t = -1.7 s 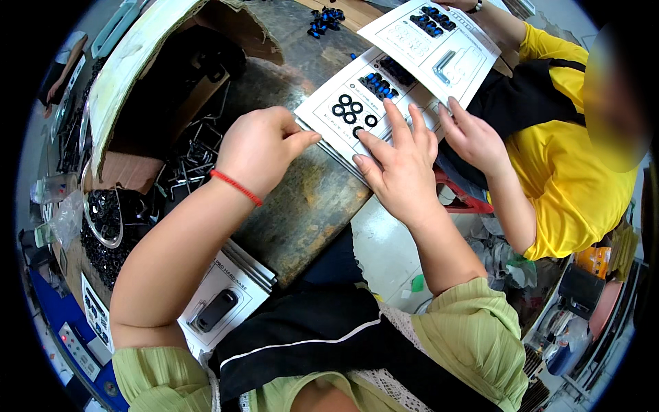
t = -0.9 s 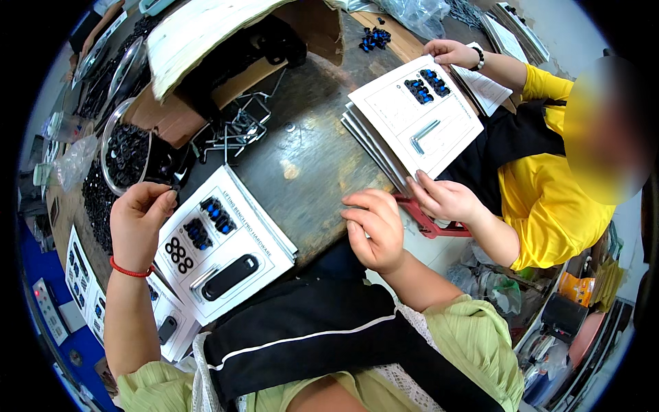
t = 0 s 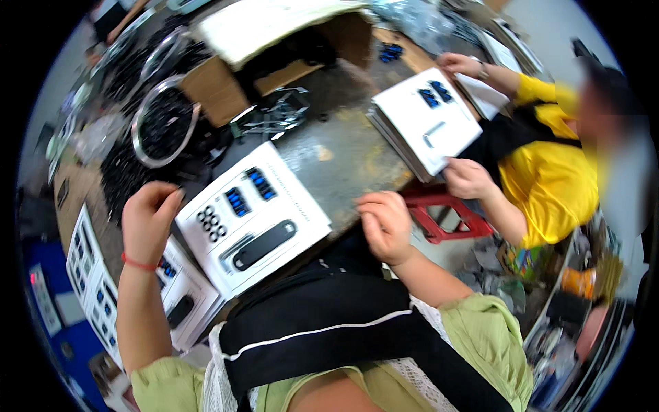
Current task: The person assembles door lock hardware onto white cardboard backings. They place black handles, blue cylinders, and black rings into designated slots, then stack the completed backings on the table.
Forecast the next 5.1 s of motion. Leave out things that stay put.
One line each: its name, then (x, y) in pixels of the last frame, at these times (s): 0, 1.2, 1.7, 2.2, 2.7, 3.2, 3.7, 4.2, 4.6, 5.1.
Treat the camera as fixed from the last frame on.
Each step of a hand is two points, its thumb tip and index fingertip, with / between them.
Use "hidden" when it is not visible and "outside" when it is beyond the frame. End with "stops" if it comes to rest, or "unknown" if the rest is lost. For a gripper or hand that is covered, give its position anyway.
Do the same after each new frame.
bunch of black rings: hidden (166, 128) (269, 140) (357, 125) (412, 106) (413, 104) (404, 105) (422, 116) (419, 114) (408, 110)
left hand: (179, 193)/(178, 193) (167, 127)/(164, 124) (264, 132)/(264, 129) (358, 123)/(355, 116) (403, 103)/(402, 101) (412, 99)/(409, 94) (398, 98)/(398, 88) (415, 125)/(421, 111) (409, 113)/(424, 102) (397, 106)/(400, 102)
right hand: (366, 214)/(364, 210) (372, 185)/(371, 184) (311, 149)/(308, 140) (414, 109)/(413, 106) (416, 107)/(417, 108) (416, 102)/(416, 99) (406, 104)/(405, 100) (426, 126)/(424, 125) (426, 116)/(425, 114) (404, 117)/(410, 114)

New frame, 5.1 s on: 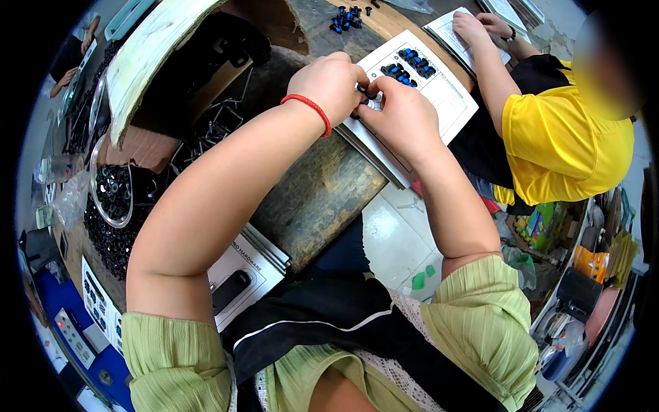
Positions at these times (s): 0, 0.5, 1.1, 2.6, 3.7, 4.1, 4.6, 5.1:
perforated grey metal sheet: hidden hidden hidden hidden hidden (114, 392) (124, 373) outside
bunch of black rings: (367, 97) (372, 100) (370, 96) (376, 104) (348, 131) stops
left hand: (355, 92)/(359, 85) (353, 88)/(357, 86) (355, 82)/(358, 76) (367, 87)/(370, 82) (120, 359)/(106, 354) (100, 402)/(95, 406) (121, 409)/outside unknown
right hand: (363, 107)/(374, 98) (374, 104)/(377, 98) (380, 97)/(385, 93) (386, 110)/(391, 107) (267, 219)/(269, 216) (301, 185)/(307, 186) (291, 182)/(303, 177) (268, 183)/(276, 167)

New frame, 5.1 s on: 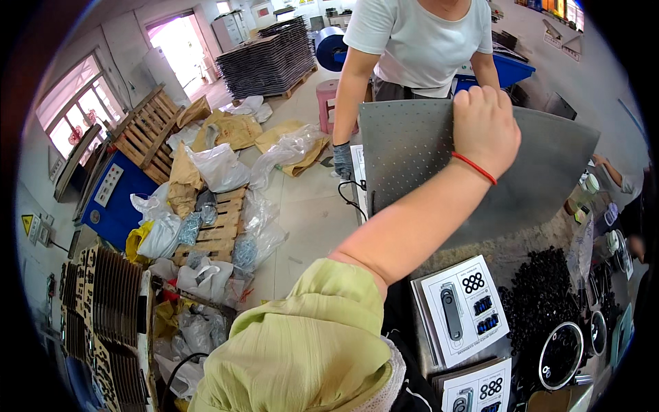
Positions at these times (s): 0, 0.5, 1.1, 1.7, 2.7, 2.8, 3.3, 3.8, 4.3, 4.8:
perforated grey metal sheet: (468, 175) (479, 186) (495, 210) (493, 226) (486, 189) (482, 181) (448, 175) (443, 215) (438, 200) (438, 200)
left hand: (509, 119)/(497, 108) (508, 118)/(498, 112) (522, 134)/(509, 110) (541, 163)/(544, 146) (503, 138)/(496, 114) (468, 120)/(449, 109) (389, 104)/(372, 110) (381, 145)/(370, 144) (438, 276)/(439, 268) (438, 277)/(437, 274)
right hand: outside outside outside outside outside outside outside outside/(505, 409) (475, 345)/(494, 350) (479, 348)/(499, 345)

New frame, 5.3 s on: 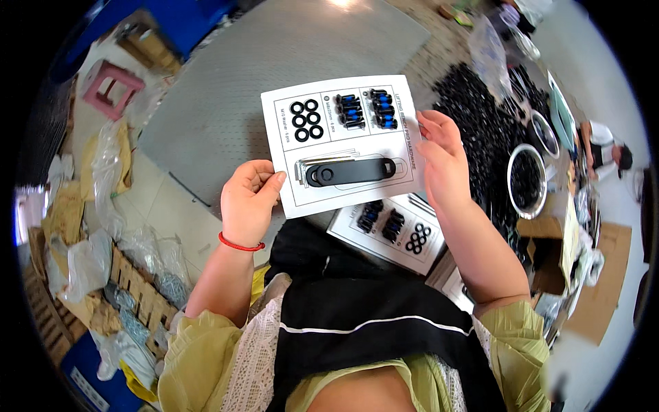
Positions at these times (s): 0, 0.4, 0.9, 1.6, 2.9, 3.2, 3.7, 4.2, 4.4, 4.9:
white hardware card with handle: (343, 144) (267, 126) (241, 118) (243, 109) (243, 109) (243, 109) (243, 109) (242, 109) (245, 108) (245, 103)
white hardware card with handle: (391, 230) (391, 230) (391, 230) (400, 206) (328, 173) (317, 164) stops
left hand: (282, 175)/(279, 168) (240, 174)/(234, 176) (226, 163)/(215, 173) (349, 202)/(344, 187) (297, 227)/(285, 224) (297, 226)/(289, 227) (287, 217)/(286, 222) (244, 183)/(204, 149) (249, 183)/(206, 148) (251, 177)/(209, 142)
right hand: (420, 146)/(423, 113) (314, 86)/(317, 64) (266, 77)/(271, 54) (450, 204)/(457, 189) (386, 144)/(377, 114) (364, 125)/(349, 100) (360, 121)/(347, 100) (389, 162)/(382, 126) (388, 161)/(377, 130) (389, 160)/(386, 128)

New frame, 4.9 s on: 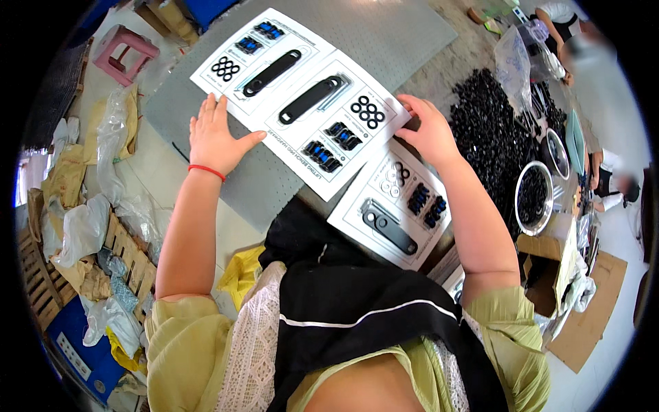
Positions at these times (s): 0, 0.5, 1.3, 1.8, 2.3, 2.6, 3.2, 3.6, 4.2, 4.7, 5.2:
white hardware card with handle: (262, 63) (266, 59) (263, 55) (260, 62) (255, 57) (263, 56) (263, 59) (259, 63) (204, 188) stops
left hand: (259, 134)/(221, 96) (269, 124)/(229, 86) (274, 117)/(236, 79) (272, 114)/(232, 81) (263, 96)/(235, 68) (269, 93)/(241, 64) (269, 92)/(241, 64) (268, 91)/(240, 63) (254, 229)/(256, 202) (289, 284)/(292, 279) (288, 281)/(291, 278)
right hand: (400, 132)/(400, 101) (403, 132)/(414, 95) (360, 151)/(391, 132) (359, 148)/(392, 126) (349, 160)/(387, 133) (349, 154)/(387, 129) (349, 151)/(387, 126) (349, 149)/(385, 125) (356, 292)/(362, 274) (302, 290)/(308, 290) (299, 290)/(306, 289)

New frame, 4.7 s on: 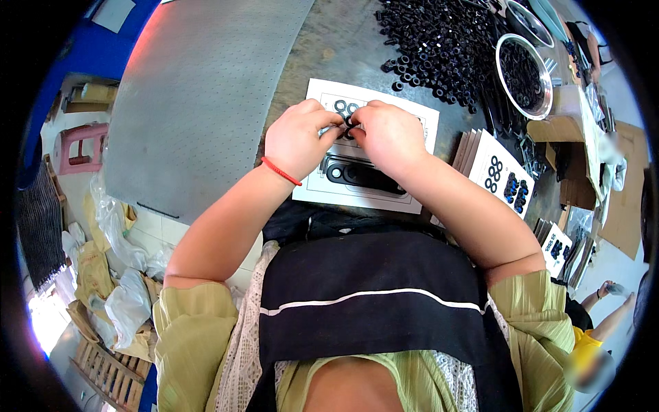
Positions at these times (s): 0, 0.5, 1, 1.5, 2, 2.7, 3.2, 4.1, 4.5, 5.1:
white hardware card with handle: (364, 149) (364, 149) (364, 149) (364, 149) (367, 147) (342, 133) (235, 117) (221, 115) (212, 92) (186, 48)
left hand: (336, 130)/(336, 122) (333, 128)/(335, 122) (334, 119)/(338, 109) (325, 131)/(316, 100) (326, 170)/(303, 127) (252, 160)/(275, 125) (180, 180)/(185, 148) (205, 189)/(163, 160) (205, 163)/(162, 143) unknown
right hand: (357, 133)/(365, 131) (353, 133)/(361, 130) (362, 117)/(364, 113) (391, 119)/(393, 96) (421, 172)/(436, 148) (424, 138)/(422, 113) (287, 71)/(286, 53) (294, 142)/(281, 97) (272, 106)/(273, 62) (223, 43)/(232, 10)

